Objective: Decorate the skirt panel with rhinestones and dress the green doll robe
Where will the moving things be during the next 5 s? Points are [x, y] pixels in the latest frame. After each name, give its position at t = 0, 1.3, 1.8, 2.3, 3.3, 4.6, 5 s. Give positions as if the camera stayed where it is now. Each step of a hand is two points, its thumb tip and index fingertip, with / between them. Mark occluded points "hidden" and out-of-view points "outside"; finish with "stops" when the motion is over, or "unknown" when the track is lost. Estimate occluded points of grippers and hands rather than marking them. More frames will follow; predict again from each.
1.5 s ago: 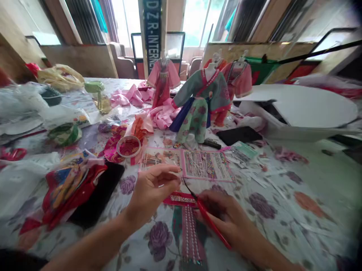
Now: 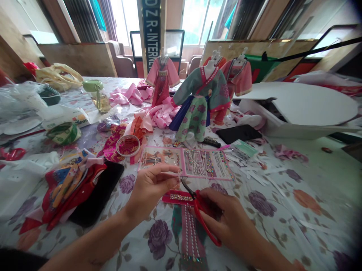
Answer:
thin rhinestone sticker strip: [177, 175] [176, 177] [177, 176] [178, 176] [179, 177] [182, 181] [183, 184]
right hand: [196, 206]/[197, 207] [193, 206]/[194, 204] [194, 206]/[195, 208] [194, 207]/[200, 214] [195, 210]/[207, 222] [195, 210]/[203, 215] [199, 210]/[197, 198]

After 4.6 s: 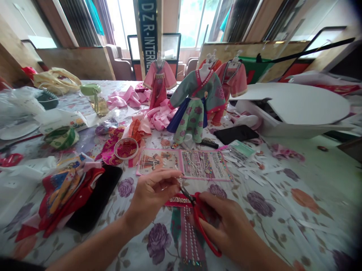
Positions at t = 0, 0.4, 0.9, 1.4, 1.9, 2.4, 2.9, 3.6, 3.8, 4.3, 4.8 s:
left hand: [180, 188]/[182, 174] [180, 186]/[183, 175] [176, 181]/[181, 174] [176, 185]/[182, 176] [172, 180]/[175, 168] [176, 184]/[181, 175] [177, 186]/[183, 177] [177, 188]/[183, 176] [177, 187]/[183, 176] [178, 188]/[183, 177] [176, 186]/[181, 172]
right hand: [193, 213]/[202, 217] [197, 212]/[195, 200] [189, 214]/[199, 221] [189, 214]/[198, 220] [192, 209]/[207, 217] [190, 210]/[196, 213] [190, 209]/[200, 217] [190, 209]/[204, 221] [190, 209]/[204, 221] [191, 210]/[209, 222] [194, 204]/[208, 219]

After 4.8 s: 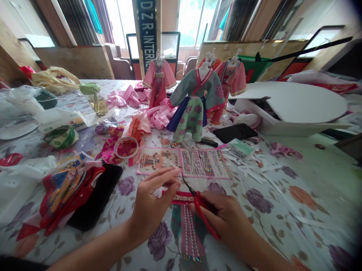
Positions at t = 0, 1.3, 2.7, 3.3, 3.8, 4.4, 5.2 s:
red-handled scissors: [200, 205] [203, 194] [200, 194] [274, 200] [274, 212] stops
thin rhinestone sticker strip: [179, 179] [179, 183] [178, 182] [183, 187] [188, 198] [187, 201] [184, 189]
left hand: [177, 184]/[181, 170] [177, 180]/[170, 157] [175, 180]/[171, 157] [181, 186]/[171, 157] [188, 197]/[178, 160] [193, 200]/[174, 157] [186, 189]/[171, 156]
right hand: [194, 202]/[208, 216] [198, 196]/[200, 185] [194, 195]/[198, 184] [268, 201]/[269, 200] [239, 207]/[219, 204] [194, 208]/[181, 199] [224, 189]/[216, 191]

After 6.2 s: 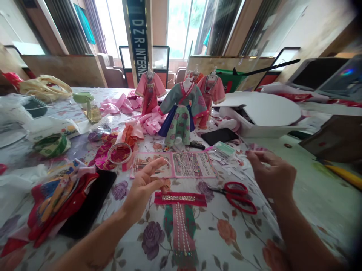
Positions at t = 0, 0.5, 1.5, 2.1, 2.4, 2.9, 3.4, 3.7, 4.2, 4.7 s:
thin rhinestone sticker strip: [169, 185] [182, 185] [186, 190] [183, 189] [182, 190] [180, 192] [179, 194] [180, 192] [179, 192] [178, 200]
left hand: [166, 179]/[165, 160] [174, 195]/[175, 162] [178, 192]/[179, 173] [183, 206]/[181, 176] [182, 201]/[180, 176] [177, 196]/[179, 181] [177, 198]/[180, 194] [175, 195]/[177, 196] [173, 193]/[176, 190] [171, 201]/[174, 203]
right hand: [247, 152]/[247, 154] [187, 179]/[183, 187] [188, 184]/[185, 185] [187, 188]/[185, 186] [187, 190]/[185, 187] [183, 189]/[185, 188] [184, 187]/[182, 189] [186, 189]/[185, 193] [186, 191]/[188, 196] [186, 200]/[189, 208]

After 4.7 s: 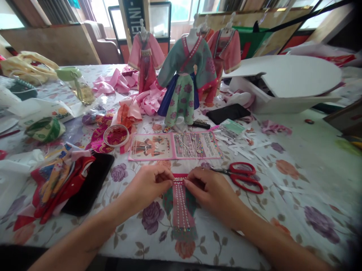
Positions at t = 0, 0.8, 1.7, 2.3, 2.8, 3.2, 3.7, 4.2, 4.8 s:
left hand: [171, 183]/[174, 184] [173, 181]/[176, 183] [173, 182]/[175, 179] [172, 182]/[176, 181] [173, 183]/[176, 181] [171, 180]/[174, 178] [174, 177]/[174, 174] [174, 178]/[175, 183] [171, 182]/[173, 186]

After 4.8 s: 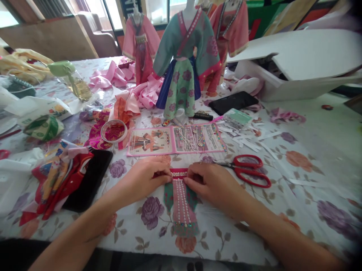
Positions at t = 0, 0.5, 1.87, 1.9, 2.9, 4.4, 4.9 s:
left hand: [171, 177]/[173, 181] [169, 178]/[172, 181] [172, 176]/[177, 177] [172, 174]/[178, 175] [185, 185]/[185, 186] [176, 174]/[184, 180] [179, 185]/[182, 184]
right hand: [189, 178]/[193, 185] [189, 176]/[192, 184] [197, 175]/[194, 179] [197, 176]/[193, 179] [193, 178]/[191, 182] [193, 175]/[190, 180] [192, 174]/[193, 179]

